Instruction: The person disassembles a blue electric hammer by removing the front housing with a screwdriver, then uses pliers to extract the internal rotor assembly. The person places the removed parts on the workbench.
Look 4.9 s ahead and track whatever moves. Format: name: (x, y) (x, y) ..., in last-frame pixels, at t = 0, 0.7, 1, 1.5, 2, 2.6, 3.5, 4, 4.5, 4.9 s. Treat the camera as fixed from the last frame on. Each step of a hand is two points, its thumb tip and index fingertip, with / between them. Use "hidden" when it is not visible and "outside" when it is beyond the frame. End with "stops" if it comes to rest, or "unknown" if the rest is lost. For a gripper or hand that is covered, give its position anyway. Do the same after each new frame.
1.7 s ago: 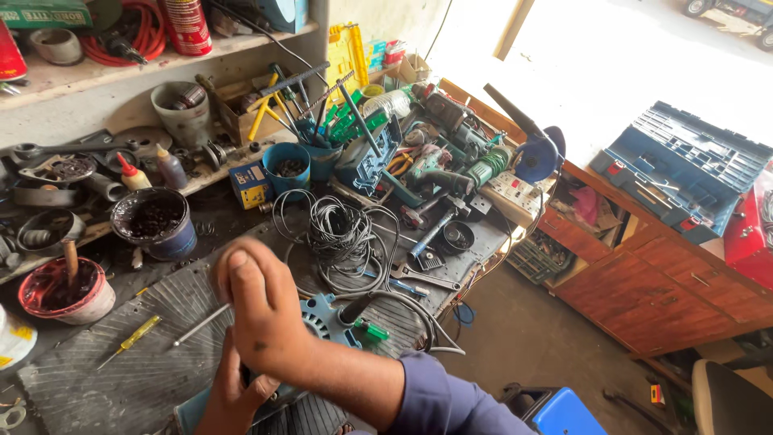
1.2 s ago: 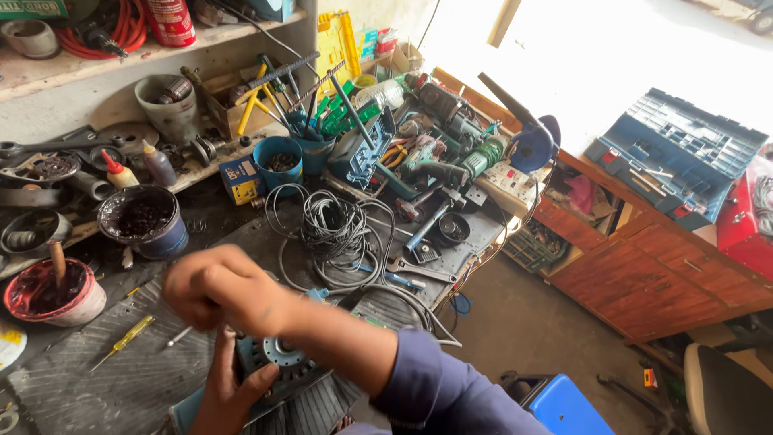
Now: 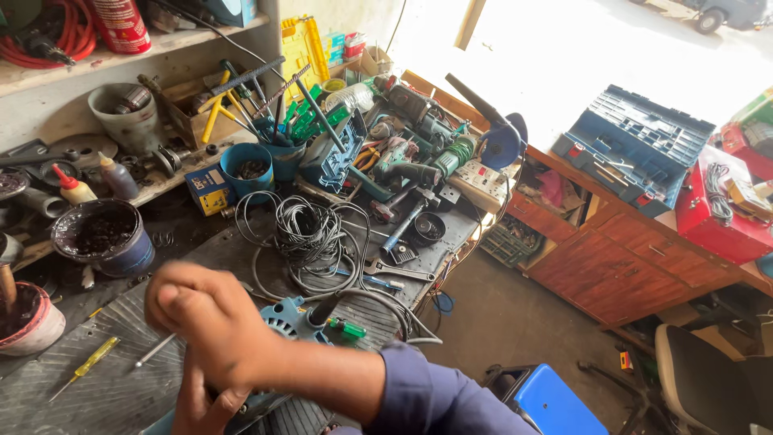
green-handled screwdriver with bare steel shaft: hidden (211, 329) (188, 319) (198, 315) (179, 312) (158, 313) (222, 377) outside (271, 255) (261, 261)
blue vented housing cover: (284, 335) (267, 365) stops
blue DongCheng electric hammer body: (248, 405) (229, 409) stops
left hand: (241, 387)/(210, 324) (185, 318)/(216, 274) (170, 316)/(195, 272) (190, 311)/(204, 256) (178, 308)/(173, 257) (197, 297)/(148, 263) (202, 355)/(210, 315) (228, 390)/(246, 364) (278, 294)/(269, 282) (275, 302)/(261, 287)
right hand: (133, 286)/(153, 328) (182, 337)/(172, 295) (182, 340)/(199, 307) (194, 333)/(191, 320) (184, 332)/(183, 316) (194, 354)/(195, 328) (315, 396)/(308, 380) outside (255, 269)/(267, 209) (249, 273)/(239, 242)

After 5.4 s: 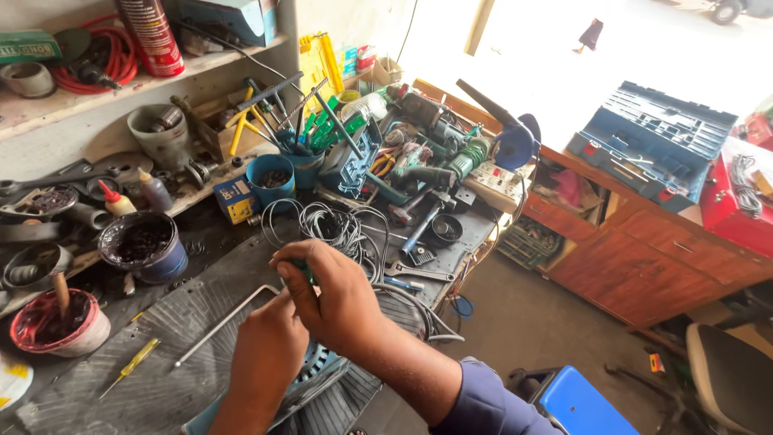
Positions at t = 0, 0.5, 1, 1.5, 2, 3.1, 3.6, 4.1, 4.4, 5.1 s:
green-handled screwdriver with bare steel shaft: (302, 275) (310, 274) (312, 281) (314, 288) (315, 295) (306, 280) (314, 284) (291, 281) (278, 279) (288, 270)
left hand: (301, 307)/(304, 296) (306, 306)/(305, 304) (315, 315)/(312, 306) (312, 309)/(307, 321) (322, 302)/(310, 313) (318, 295)/(313, 302) (320, 296)/(313, 304) (305, 306)/(297, 309) (297, 296)/(284, 294) (273, 289)/(278, 257)
right hand: (285, 270)/(286, 259) (285, 268)/(293, 253) (307, 252)/(294, 254) (300, 237)/(310, 275) (308, 261)/(311, 280) (303, 259)/(312, 206) (289, 223)/(308, 260) (247, 249)/(279, 280) (258, 268)/(280, 291) (281, 285)/(281, 275)

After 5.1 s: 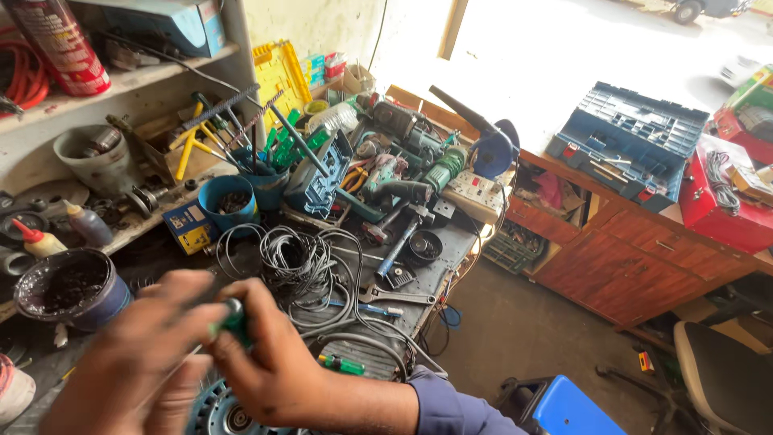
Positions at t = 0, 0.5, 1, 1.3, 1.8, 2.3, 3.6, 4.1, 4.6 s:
green-handled screwdriver with bare steel shaft: (232, 321) (234, 337) (231, 342) (229, 346) (222, 340) (225, 318) (217, 330) (236, 333) (221, 335)
left hand: (198, 360)/(206, 318) (217, 340)/(187, 322) (194, 345)/(237, 304) (205, 319)/(184, 319) (211, 310)/(160, 320) (224, 311)/(216, 283) (252, 333)/(214, 299) (224, 357)/(224, 310) (250, 350)/(245, 304)
right hand: (221, 342)/(223, 328) (195, 380)/(213, 334) (191, 358)/(204, 349) (186, 399)/(212, 342) (180, 408)/(208, 340) (199, 356)/(224, 324) (237, 347)/(235, 334) (245, 343)/(240, 334) (278, 354)/(282, 293)

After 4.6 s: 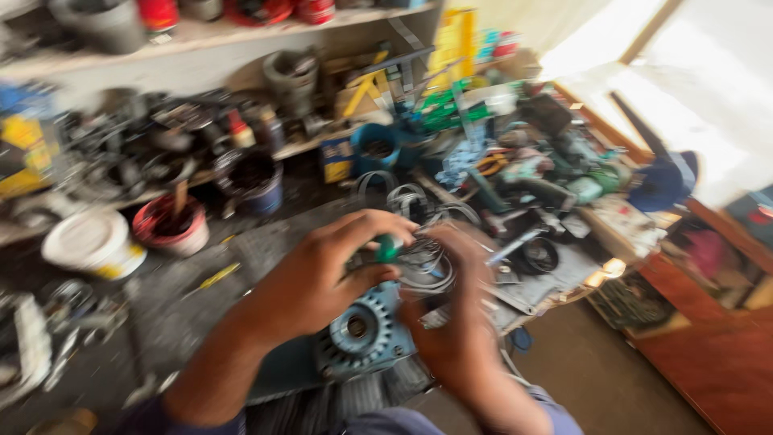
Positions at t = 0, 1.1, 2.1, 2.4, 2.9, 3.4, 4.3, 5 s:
green-handled screwdriver with bare steel shaft: (386, 253) (338, 231) (259, 341) stops
blue vented housing cover: (361, 329) (361, 329) (354, 333) (355, 334) (355, 335) (372, 337) (162, 315) (178, 317)
blue DongCheng electric hammer body: (302, 362) (302, 362) (302, 362) (302, 362) (302, 362) (302, 362) (313, 359) (310, 347)
left hand: (398, 276)/(404, 237) (352, 249)/(356, 247) (359, 391)/(323, 288) (355, 395)/(318, 293) (341, 394)/(314, 298) (362, 411)/(322, 293) (180, 350)/(116, 305) (182, 356)/(141, 294)
right hand: (405, 292)/(437, 239) (407, 344)/(417, 318) (401, 374)/(363, 276) (405, 373)/(374, 284) (401, 371)/(378, 286) (427, 381)/(392, 281) (407, 379)/(410, 367) (397, 305)/(392, 296)

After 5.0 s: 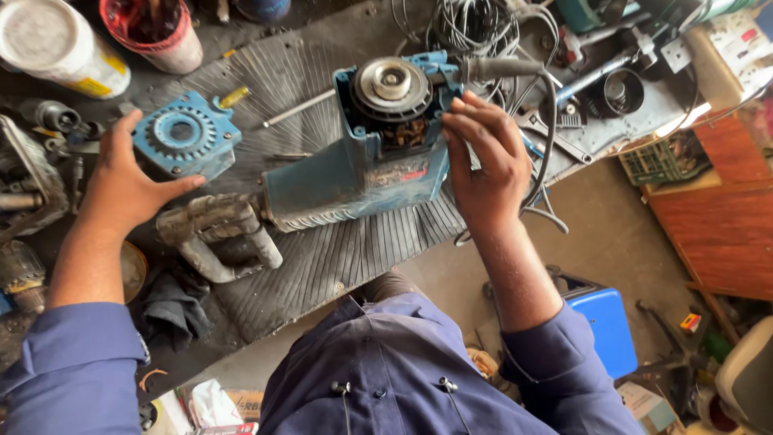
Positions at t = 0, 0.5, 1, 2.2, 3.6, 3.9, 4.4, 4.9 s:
blue DongCheng electric hammer body: (344, 175) (351, 183) (353, 197) (328, 201) (348, 164) (353, 161) (359, 224) (362, 246)
left hand: (200, 181)/(133, 108) (194, 185)/(125, 116) (266, 196)/(257, 168) (261, 198)/(304, 143) (373, 99)/(353, 70) (383, 115)/(359, 80) (428, 249)/(391, 203) (448, 302)/(418, 266)
right hand: (451, 130)/(448, 117) (452, 145)/(452, 133) (467, 208)/(468, 198) (593, 199)/(631, 180) (411, 219)/(431, 134) (411, 219)/(432, 152) (446, 319)/(449, 309) (465, 349)/(470, 339)

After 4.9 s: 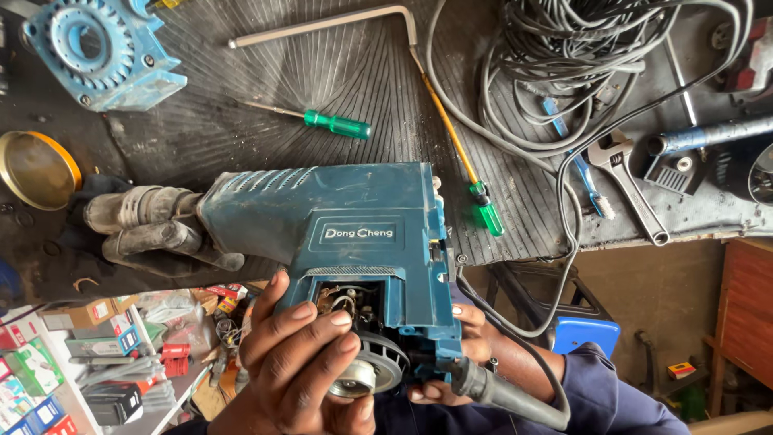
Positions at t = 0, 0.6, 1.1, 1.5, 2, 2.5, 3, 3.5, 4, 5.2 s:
blue DongCheng electric hammer body: (332, 236) (353, 244) (351, 227) (352, 219) (346, 223) (346, 235) (344, 224) (330, 215) (311, 210) (310, 205)
left hand: (365, 401)/(351, 339) (334, 418)/(320, 386) (376, 408)/(272, 302) (341, 386)/(285, 275) (308, 387)/(267, 280) (305, 364)/(267, 267) (294, 341)/(265, 244) (271, 267)/(251, 172) (267, 189)/(262, 86) outside
right hand: (410, 372)/(413, 379) (421, 360)/(425, 364) (438, 363)/(447, 371) (440, 365)/(450, 376) (437, 369)/(450, 385) (413, 355)/(426, 366) (409, 353)/(423, 365) (407, 321)/(422, 324) (402, 277)/(423, 258) outside

